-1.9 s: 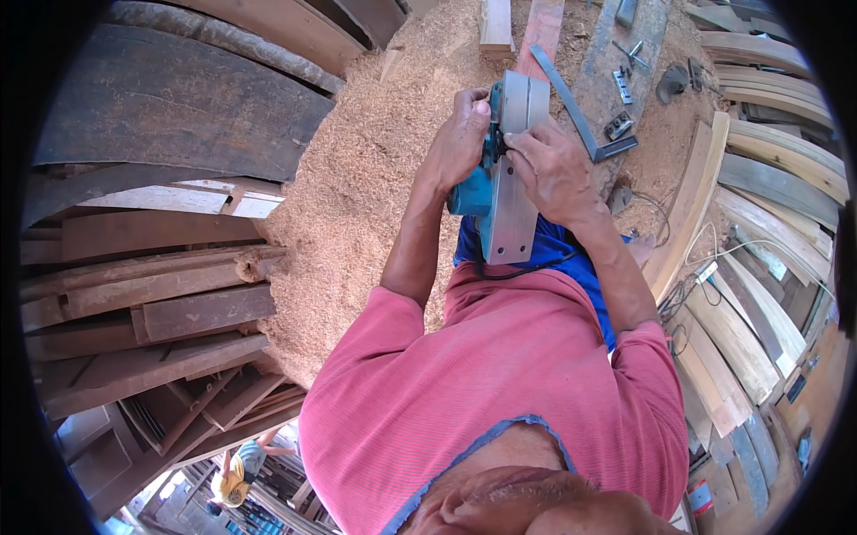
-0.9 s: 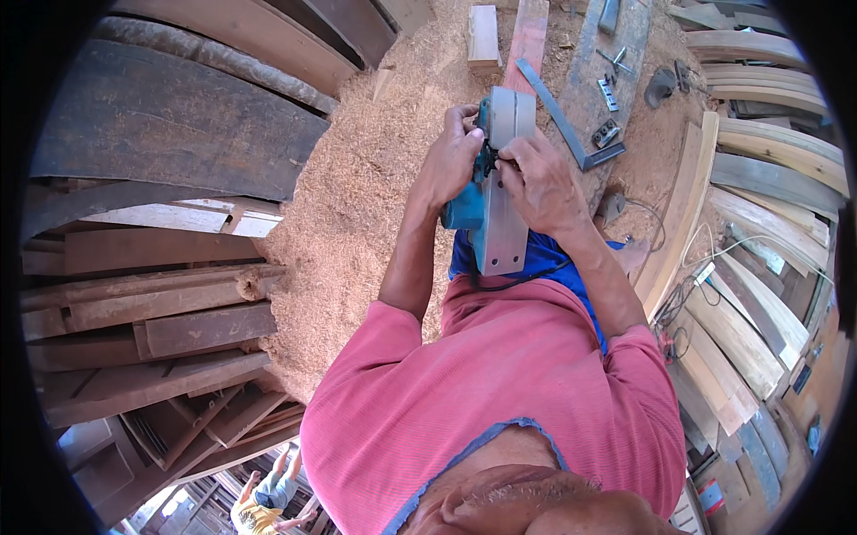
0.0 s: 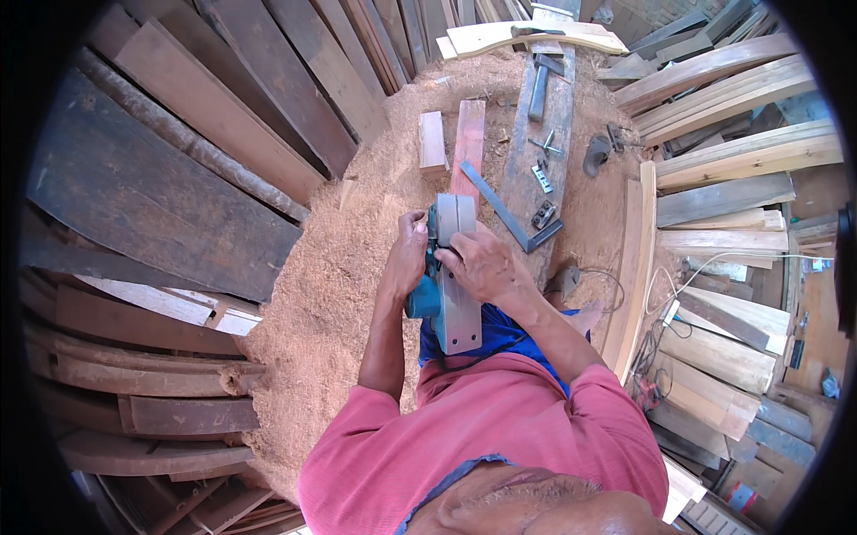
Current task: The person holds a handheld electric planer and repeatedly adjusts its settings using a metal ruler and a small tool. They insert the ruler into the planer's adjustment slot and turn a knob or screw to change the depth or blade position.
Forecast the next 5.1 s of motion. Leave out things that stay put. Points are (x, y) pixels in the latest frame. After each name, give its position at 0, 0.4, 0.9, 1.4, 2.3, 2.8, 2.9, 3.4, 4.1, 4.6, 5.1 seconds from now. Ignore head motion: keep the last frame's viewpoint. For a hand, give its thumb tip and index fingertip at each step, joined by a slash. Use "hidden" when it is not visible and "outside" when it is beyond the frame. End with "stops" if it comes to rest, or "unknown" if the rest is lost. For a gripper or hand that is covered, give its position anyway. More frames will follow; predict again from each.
left hand: (417, 223)/(420, 216) (415, 219)/(417, 210) (414, 219)/(417, 213) (414, 220)/(415, 215) (411, 221)/(415, 209) (435, 252)/(421, 218) (433, 248)/(422, 219) (436, 250)/(425, 219) stops

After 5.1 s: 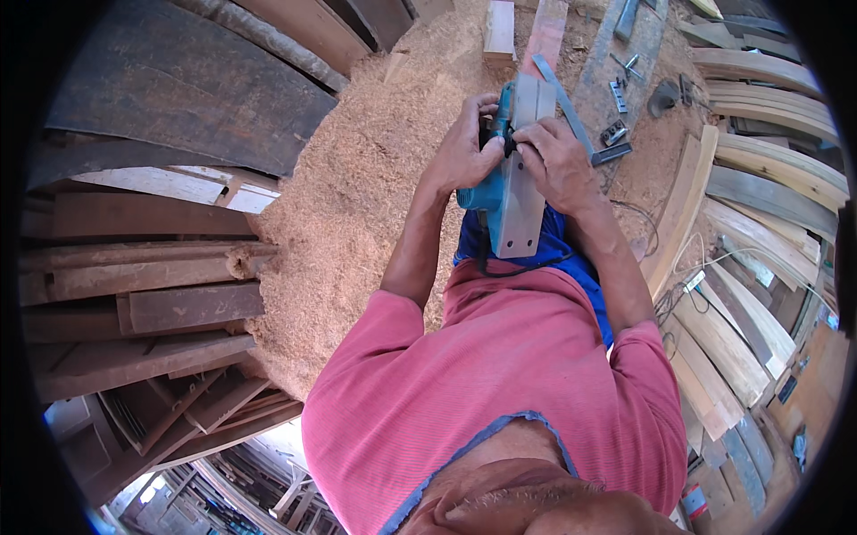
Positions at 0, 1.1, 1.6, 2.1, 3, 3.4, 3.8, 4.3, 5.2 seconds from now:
left hand: (497, 141)/(489, 97) (497, 141)/(490, 96) (497, 140)/(489, 95) (499, 140)/(490, 96) (483, 139)/(480, 97) (469, 145)/(468, 102) (471, 147)/(468, 104) (498, 149)/(484, 104) (495, 144)/(485, 100)
right hand: (523, 146)/(523, 137) (525, 143)/(525, 137) (523, 143)/(525, 137) (525, 144)/(527, 139) (607, 169)/(608, 161) (578, 173)/(580, 167) (581, 162)/(580, 159) (540, 151)/(538, 137) (520, 152)/(527, 147)

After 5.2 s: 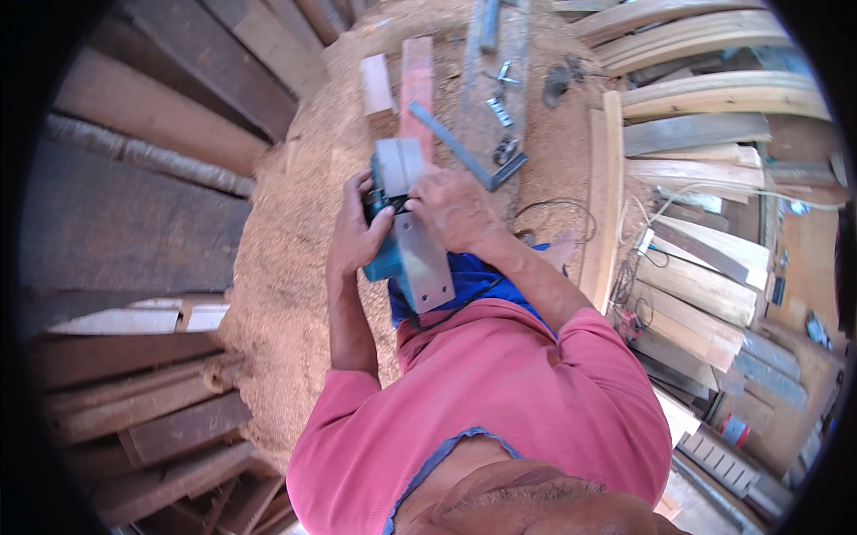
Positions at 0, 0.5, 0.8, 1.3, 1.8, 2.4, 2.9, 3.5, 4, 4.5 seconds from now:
right hand: (411, 211)/(417, 204) (407, 196)/(423, 192) (410, 200)/(421, 194) (411, 195)/(423, 191) (412, 202)/(422, 192) (419, 201)/(424, 195) (420, 198)/(423, 191) (424, 195)/(428, 187) (427, 199)/(431, 194) (423, 199)/(424, 189)

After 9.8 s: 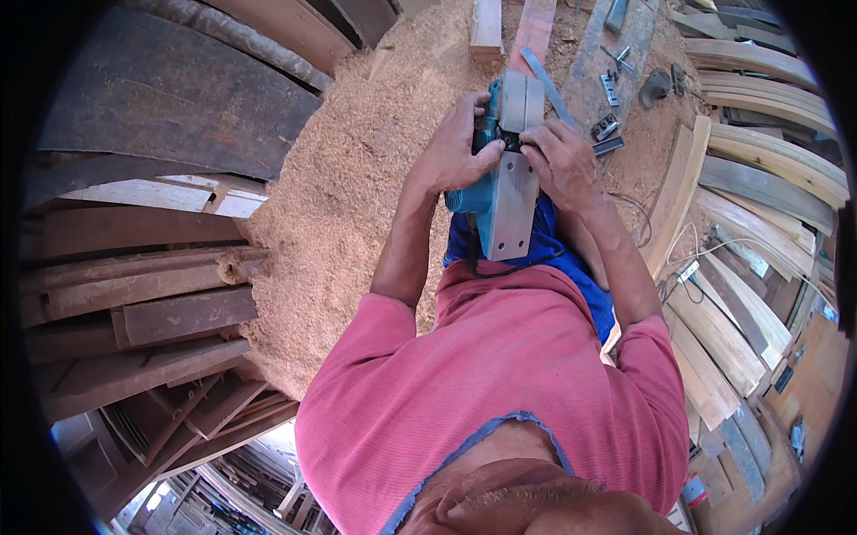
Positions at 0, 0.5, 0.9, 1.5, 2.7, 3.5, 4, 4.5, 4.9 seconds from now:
right hand: (526, 145)/(529, 141) (525, 144)/(529, 139) (519, 148)/(516, 137) (510, 145)/(514, 139) (526, 146)/(530, 139) (536, 148)/(538, 140) (533, 145)/(538, 140) (547, 152)/(546, 141) (534, 170)/(529, 154)

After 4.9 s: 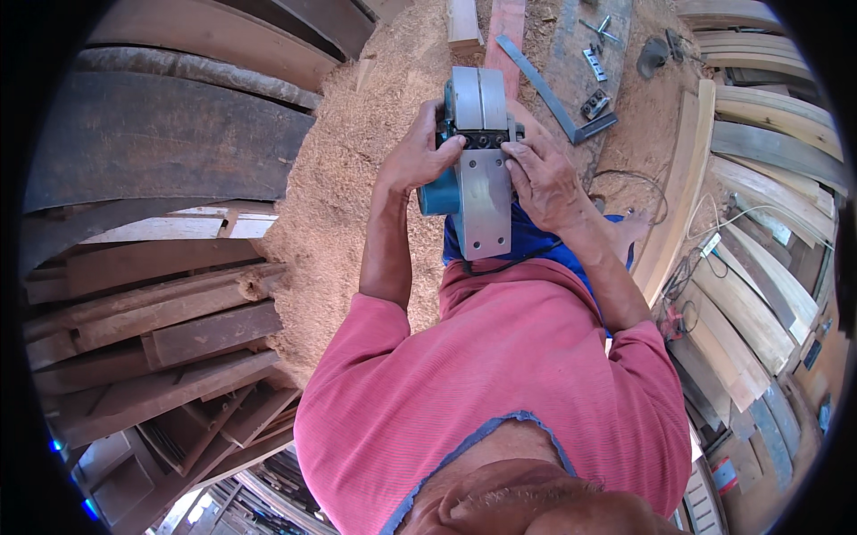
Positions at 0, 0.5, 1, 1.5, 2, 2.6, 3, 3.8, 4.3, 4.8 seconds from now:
metal try square ruler with black handle: (545, 94) (544, 91) (544, 85) (596, 139) (571, 188) (568, 185) (566, 186) (513, 155) (487, 179) (530, 142)
left hand: (462, 140)/(448, 104) (455, 141)/(444, 104) (458, 137)/(445, 103) (454, 129)/(440, 103) (469, 137)/(441, 93) (472, 131)/(444, 94) (470, 130)/(445, 93) (461, 139)/(444, 95) (460, 143)/(442, 96) (444, 136)/(433, 96)
right hand: (515, 161)/(507, 145) (552, 106)/(562, 97) (545, 93)/(550, 84) (615, 153)/(600, 112) (594, 214)/(580, 172) (592, 214)/(577, 169) (591, 212)/(576, 167) (509, 175)/(512, 137) (497, 198)/(497, 142) (521, 166)/(533, 121)

